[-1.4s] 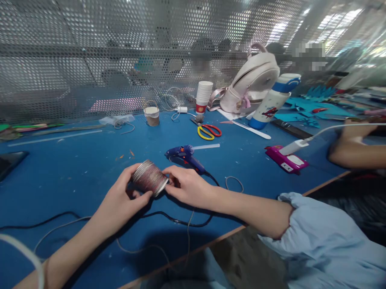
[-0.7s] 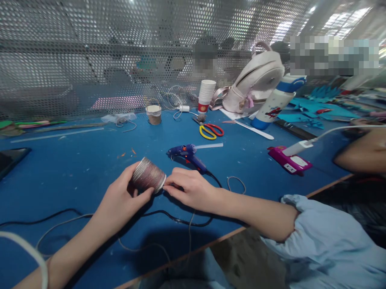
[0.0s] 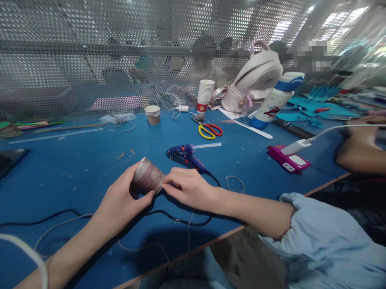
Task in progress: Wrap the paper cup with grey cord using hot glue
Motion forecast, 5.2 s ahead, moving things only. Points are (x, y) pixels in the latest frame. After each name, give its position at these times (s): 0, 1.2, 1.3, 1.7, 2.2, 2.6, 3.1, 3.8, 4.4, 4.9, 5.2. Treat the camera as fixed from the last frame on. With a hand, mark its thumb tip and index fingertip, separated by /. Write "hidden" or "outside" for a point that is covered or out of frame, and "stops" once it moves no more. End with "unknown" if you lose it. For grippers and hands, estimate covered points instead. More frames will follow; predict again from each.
cord-wrapped paper cup: (148, 177) (147, 176) (146, 176) (130, 167) (135, 168) stops
blue hot glue gun: (184, 153) (184, 153) (184, 153) (184, 153) (181, 152) (181, 168) (179, 179) (177, 185) stops
grey cord: (189, 224) (160, 208) (159, 211) (178, 219) stops
left hand: (152, 186)/(146, 162) (153, 188)/(142, 165) (153, 188)/(142, 165) (142, 174)/(126, 158) (147, 176)/(130, 159) (146, 175)/(132, 159) stops
right hand: (162, 185)/(164, 189) (162, 216)/(165, 220) (161, 225)/(165, 227) (192, 218)/(201, 210) (181, 160)/(181, 161) (178, 175)/(182, 177) (175, 186)/(179, 186) (176, 192)/(177, 189) stops

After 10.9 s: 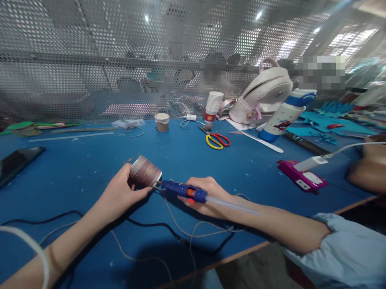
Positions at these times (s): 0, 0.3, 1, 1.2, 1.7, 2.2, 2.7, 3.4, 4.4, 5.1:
cord-wrapped paper cup: (145, 173) (145, 173) (145, 174) (145, 174) (142, 172) (143, 171) (147, 178) (150, 182) stops
blue hot glue gun: (185, 191) (187, 185) (189, 177) (188, 177) (192, 160) stops
grey cord: (187, 234) (187, 234) (187, 234) (187, 234) (187, 234) (187, 234) (191, 231) (194, 236) stops
left hand: (153, 184)/(141, 177) (153, 184)/(141, 177) (152, 186)/(142, 176) (151, 186)/(142, 176) (150, 183)/(140, 175) (151, 184)/(138, 177) (153, 189)/(139, 185) (156, 195)/(141, 191) stops
right hand: (182, 198)/(185, 199) (182, 191)/(187, 193) (182, 186)/(191, 190) (183, 185)/(191, 190) (187, 165)/(189, 170) (179, 200)/(182, 194) (162, 194)/(166, 196) (167, 189)/(167, 192) (170, 185)/(170, 188) (171, 184)/(172, 189)

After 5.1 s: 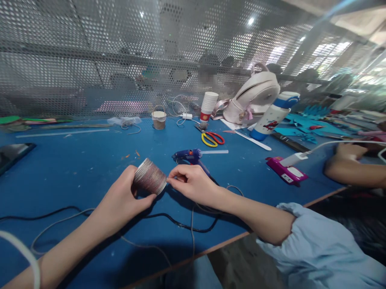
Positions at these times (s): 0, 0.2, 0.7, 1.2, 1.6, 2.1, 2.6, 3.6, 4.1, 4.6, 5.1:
cord-wrapped paper cup: (150, 177) (151, 177) (149, 177) (147, 185) (151, 173) (150, 176) (148, 175) (135, 167) (139, 166) (142, 166) (143, 167)
blue hot glue gun: (189, 157) (189, 157) (189, 157) (189, 157) (189, 157) (189, 157) (189, 157) (189, 157) (190, 171) (185, 181) (184, 186)
grey cord: (192, 224) (192, 224) (191, 224) (191, 228) (191, 228) (191, 228) (161, 209) (191, 202) stops
left hand: (154, 190)/(143, 186) (154, 191)/(144, 186) (151, 182)/(145, 183) (148, 182)/(142, 182) (144, 174)/(143, 160) (152, 188)/(144, 166) (153, 184)/(140, 176) (143, 171)/(129, 168) (148, 177)/(132, 168) (151, 178)/(135, 169) (153, 177)/(136, 169)
right hand: (169, 179)/(169, 183) (169, 180)/(170, 183) (166, 182)/(171, 186) (160, 188)/(159, 180) (162, 184)/(161, 173) (166, 185)/(162, 178) (164, 223)/(168, 224) (187, 166)/(188, 167) (183, 181)/(191, 183) (181, 190)/(183, 191) (183, 195)/(182, 193)

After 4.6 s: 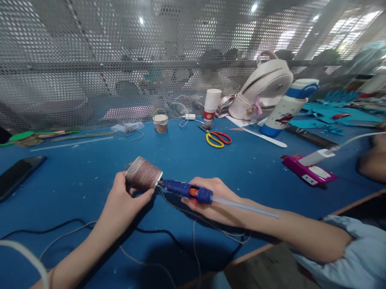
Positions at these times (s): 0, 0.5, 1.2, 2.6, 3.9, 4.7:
blue hot glue gun: (188, 190) (187, 196) (187, 197) (188, 196) (195, 183) (199, 176)
right hand: (185, 199)/(188, 199) (187, 204)/(187, 202) (188, 206)/(188, 202) (188, 204)/(191, 203) (188, 192)/(197, 195) (191, 189)/(204, 195)

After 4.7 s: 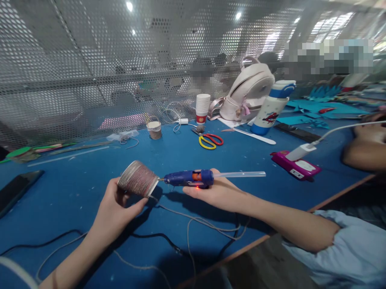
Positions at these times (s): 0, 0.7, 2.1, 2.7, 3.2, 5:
cord-wrapped paper cup: (139, 179) (137, 178) (142, 184) (144, 186) stops
blue hot glue gun: (189, 178) (191, 170) (187, 168) stops
grey cord: (189, 218) (189, 218) (186, 241) (186, 242) (186, 241) (187, 239)
left hand: (147, 195)/(130, 184) (146, 190)/(131, 183) (150, 198)/(135, 185) (152, 201)/(139, 189) (153, 201)/(139, 191) (151, 204)/(137, 191)
right hand: (183, 191)/(197, 196) (185, 179)/(189, 185) (158, 198)/(160, 200) (162, 194)/(162, 198) (164, 193)/(165, 198) (167, 189)/(169, 194)

